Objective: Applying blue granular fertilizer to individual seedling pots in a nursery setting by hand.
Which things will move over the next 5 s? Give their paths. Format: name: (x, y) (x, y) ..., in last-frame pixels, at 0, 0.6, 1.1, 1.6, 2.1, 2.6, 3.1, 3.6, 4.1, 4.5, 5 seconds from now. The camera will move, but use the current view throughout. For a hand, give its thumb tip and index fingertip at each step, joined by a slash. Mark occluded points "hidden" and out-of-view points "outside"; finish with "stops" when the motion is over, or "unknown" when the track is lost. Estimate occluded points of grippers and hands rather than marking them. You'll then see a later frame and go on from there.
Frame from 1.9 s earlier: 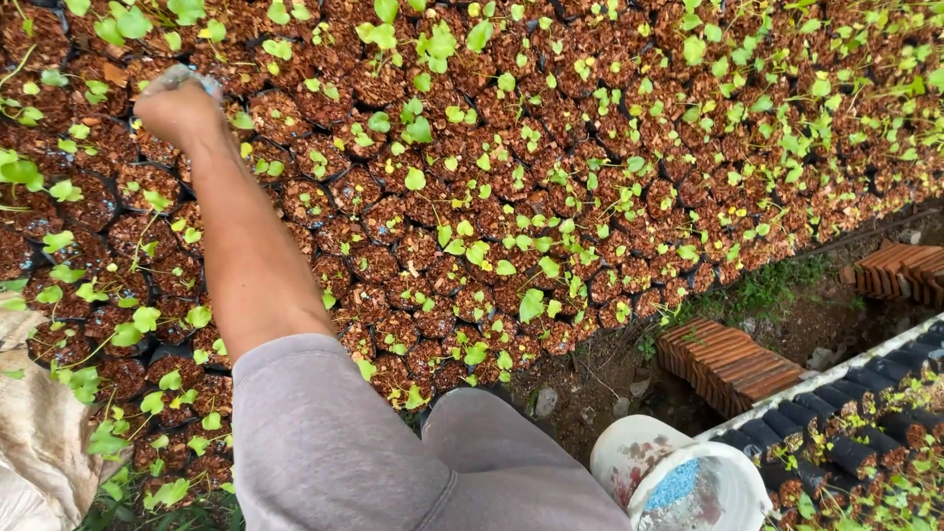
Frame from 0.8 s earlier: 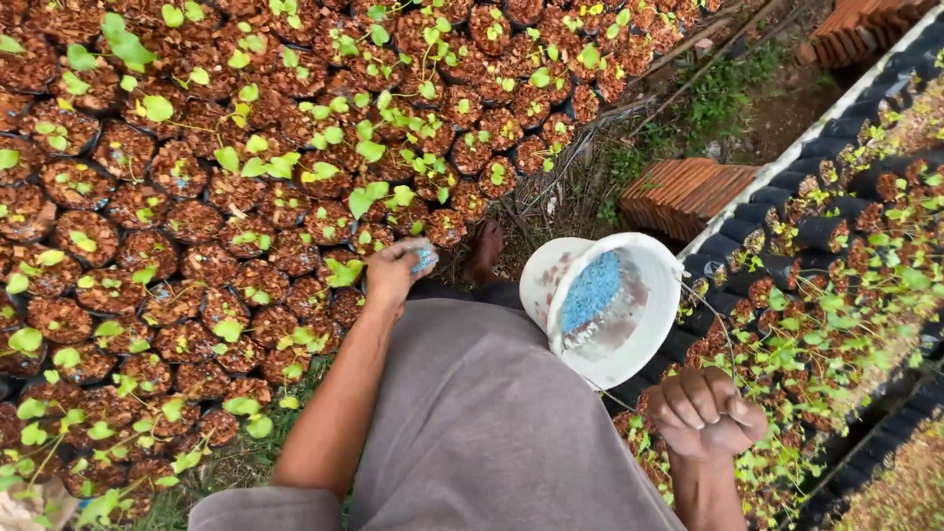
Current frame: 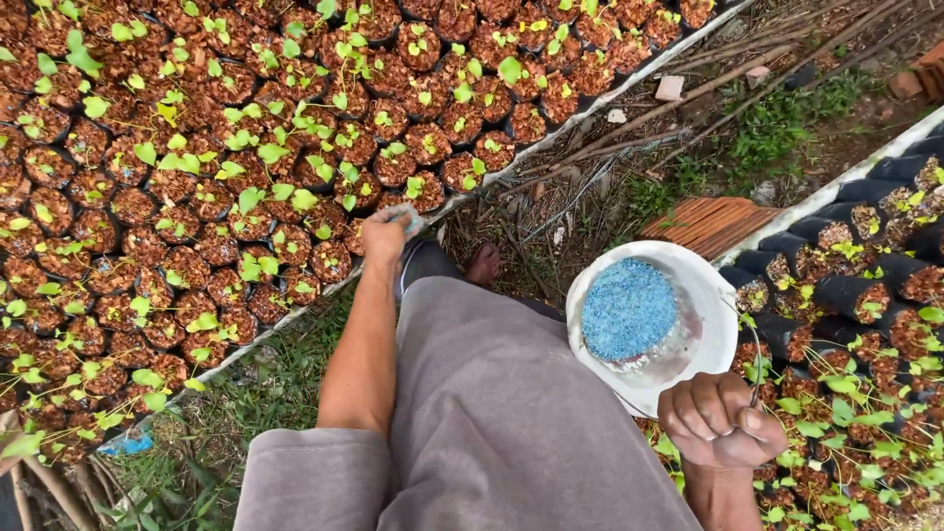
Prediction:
white bucket of blue fertilizer: (652, 324) (694, 319) (746, 243) (795, 171) (828, 137) (865, 96) (943, 54) outside outside outside outside
left hand: (410, 215)/(410, 208) (435, 183)/(436, 173) (452, 152)/(456, 139) (492, 153)/(495, 149) (513, 136)/(524, 139) (543, 122)/(553, 127) (568, 97)/(572, 98) (606, 76)/(614, 72) (626, 61)/(641, 53) (663, 35)/(674, 26) outside
right hand: (742, 412)/(739, 422) (793, 398)/(783, 408) (863, 308)/(850, 332) outside/(931, 254) outside outside outside outside outside outside outside

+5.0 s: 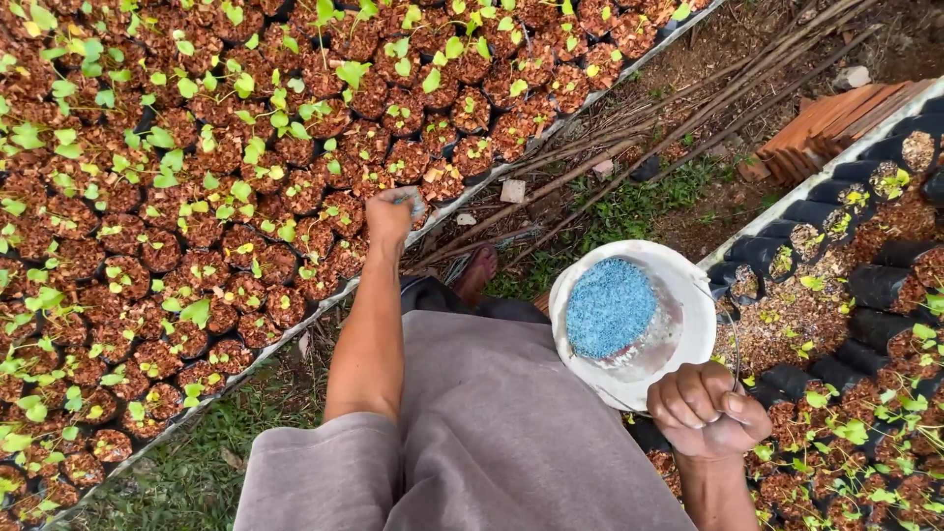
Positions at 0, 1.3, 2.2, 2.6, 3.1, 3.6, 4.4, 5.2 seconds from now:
white bucket of blue fertilizer: (633, 323) (723, 269) (809, 178) (834, 162) (877, 130) outside outside outside
left hand: (413, 202)/(416, 196) (459, 172)/(461, 159) (520, 125)/(536, 113) (518, 123)/(526, 113) (552, 117)/(561, 105) (550, 124)/(552, 111) (616, 85)/(616, 70) (664, 17)/outside
right hand: (726, 396)/(725, 409) (824, 340)/(810, 358) (942, 239)/(923, 270) outside/(943, 254) outside outside outside outside

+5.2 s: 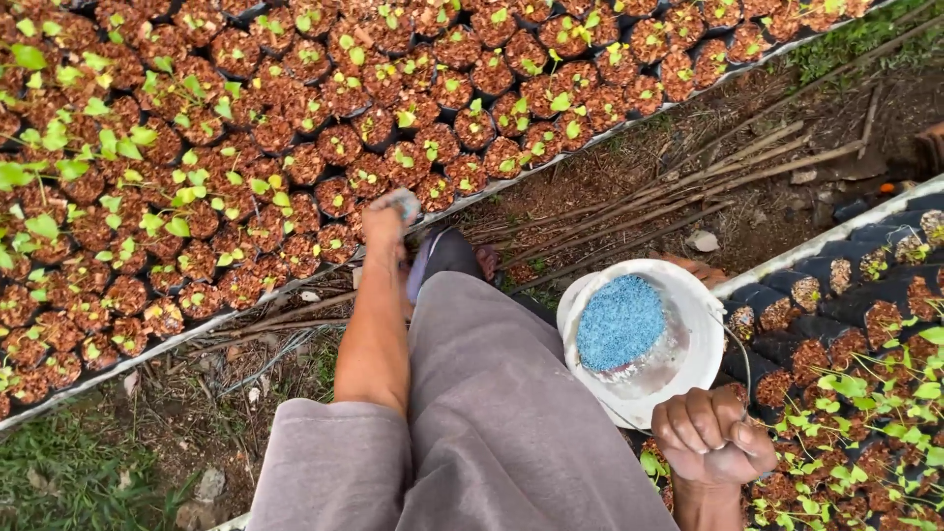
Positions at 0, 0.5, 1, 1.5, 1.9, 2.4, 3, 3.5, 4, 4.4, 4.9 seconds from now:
white bucket of blue fertilizer: (642, 341) (659, 340) (696, 282) (745, 223) (767, 182) (774, 147) (787, 132) (804, 134) (785, 126) (793, 133) (791, 134)
left hand: (403, 209)/(407, 191) (372, 214)/(376, 200) (406, 215)/(413, 198) (418, 218)/(414, 205) (412, 214)/(414, 197) (447, 192)/(451, 163) (486, 172)/(502, 140) (491, 136)/(489, 127) (747, 166)/(745, 181) (707, 180)/(723, 164) (687, 188)/(721, 153)
right hand: (735, 426)/(732, 440) (760, 423)/(751, 439) (819, 353)/(808, 373) (885, 276)/(878, 301) (933, 225)/(920, 254) outside/(935, 229) outside outside (916, 166)/(906, 194) (886, 179)/(882, 205) (896, 177)/(891, 205)

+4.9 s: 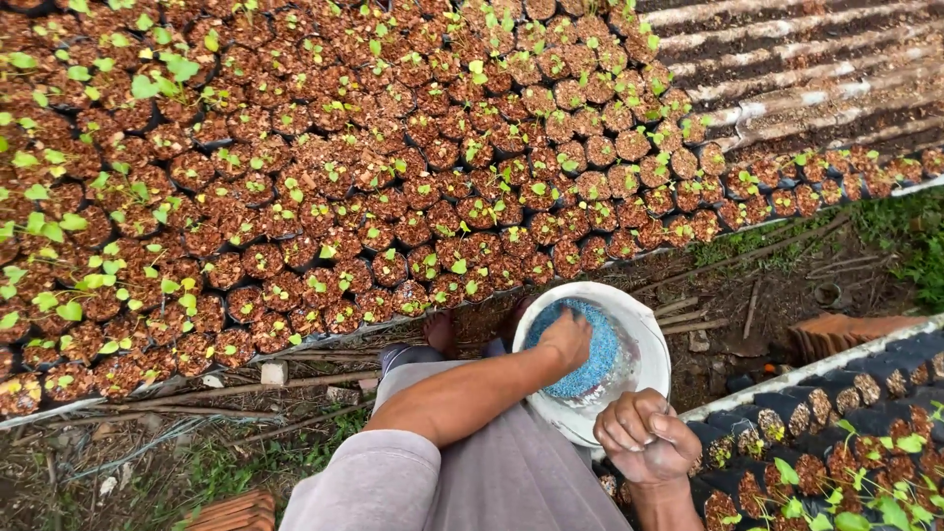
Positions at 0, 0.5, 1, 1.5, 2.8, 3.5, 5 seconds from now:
white bucket of blue fertilizer: (592, 360) (628, 346) (681, 309) (682, 296) (656, 290) (670, 325) (690, 347)
left hand: (558, 364)/(588, 338) (591, 335)/(601, 326) (625, 299)/(625, 305) (608, 312)/(614, 283) (456, 305)/(454, 299) (449, 300)/(445, 293) (464, 289)/(462, 282)
right hand: (649, 417)/(657, 434) (680, 381)/(687, 397) (743, 331)/(750, 342) (752, 309)/(760, 316) (773, 303)/(785, 320) (796, 362)/(803, 385) (755, 410)/(757, 436)

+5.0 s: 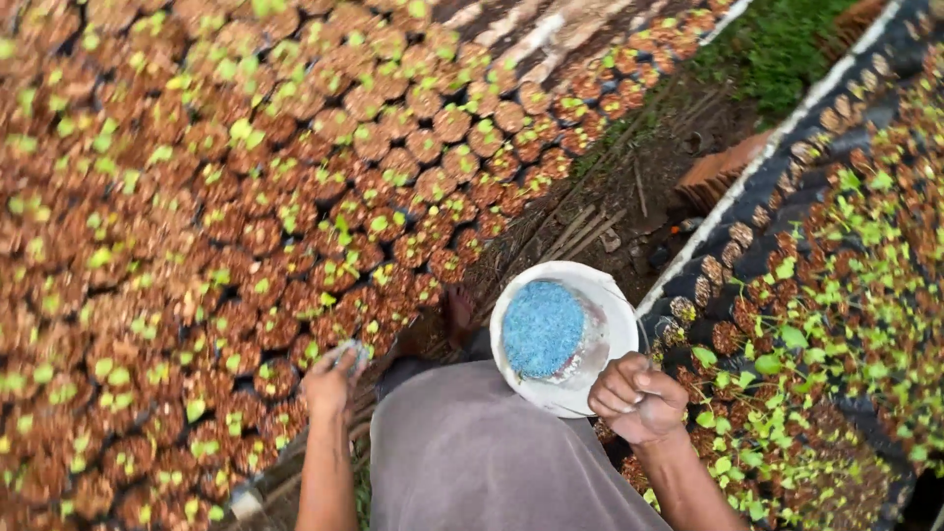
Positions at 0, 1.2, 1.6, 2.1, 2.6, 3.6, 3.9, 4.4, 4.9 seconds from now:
white bucket of blue fertilizer: (563, 336) (805, 159) (908, 98) outside outside outside outside outside outside
left hand: (354, 354)/(351, 345) (711, 196)/(741, 208) (740, 58)/(756, 25) outside outside outside outside outside outside
right hand: (633, 379)/(648, 391) (851, 169)/(835, 196) outside outside outside outside outside outside outside

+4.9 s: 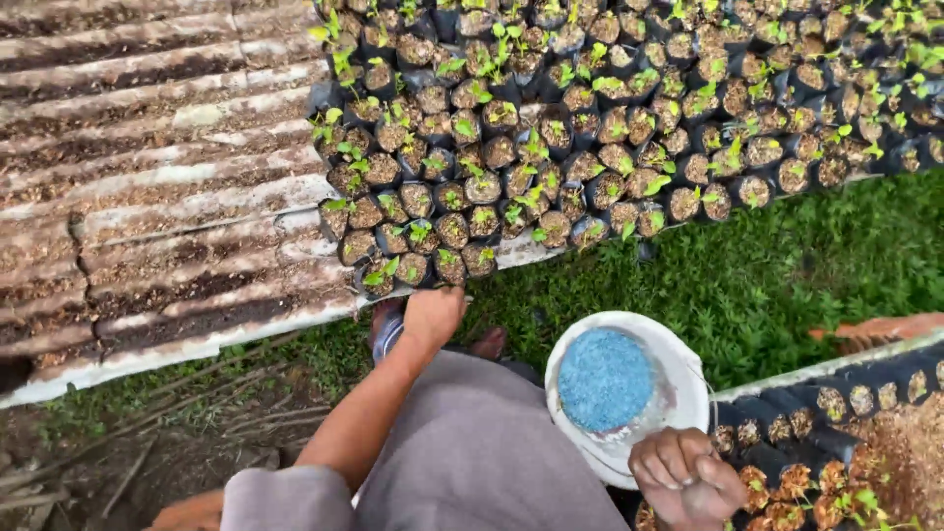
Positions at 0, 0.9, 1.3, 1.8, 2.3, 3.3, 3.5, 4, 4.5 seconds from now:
white bucket of blue fertilizer: (625, 395) (612, 379) (572, 336) (486, 300) (345, 271) (271, 235) stops
black seedling polybag: (411, 81) (411, 81) (411, 81) (411, 81) (411, 81) (411, 81) (411, 81) (419, 84) (411, 59)
left hand: (458, 298)/(451, 306) (544, 337)/(544, 323) (503, 328)/(509, 316) (406, 322)/(404, 293) (267, 302)/(267, 287) (224, 167)/(204, 143) (285, 126)/(299, 95) (310, 115)/(323, 108) (317, 117)/(322, 107)
right hand: (698, 453)/(699, 471) (653, 454)/(662, 454) (659, 370)/(659, 360) (573, 310)/(579, 305) (426, 267)/(428, 247) (401, 164)/(396, 165) (415, 101)/(432, 92) (443, 105)/(444, 103) (444, 98)/(438, 84)

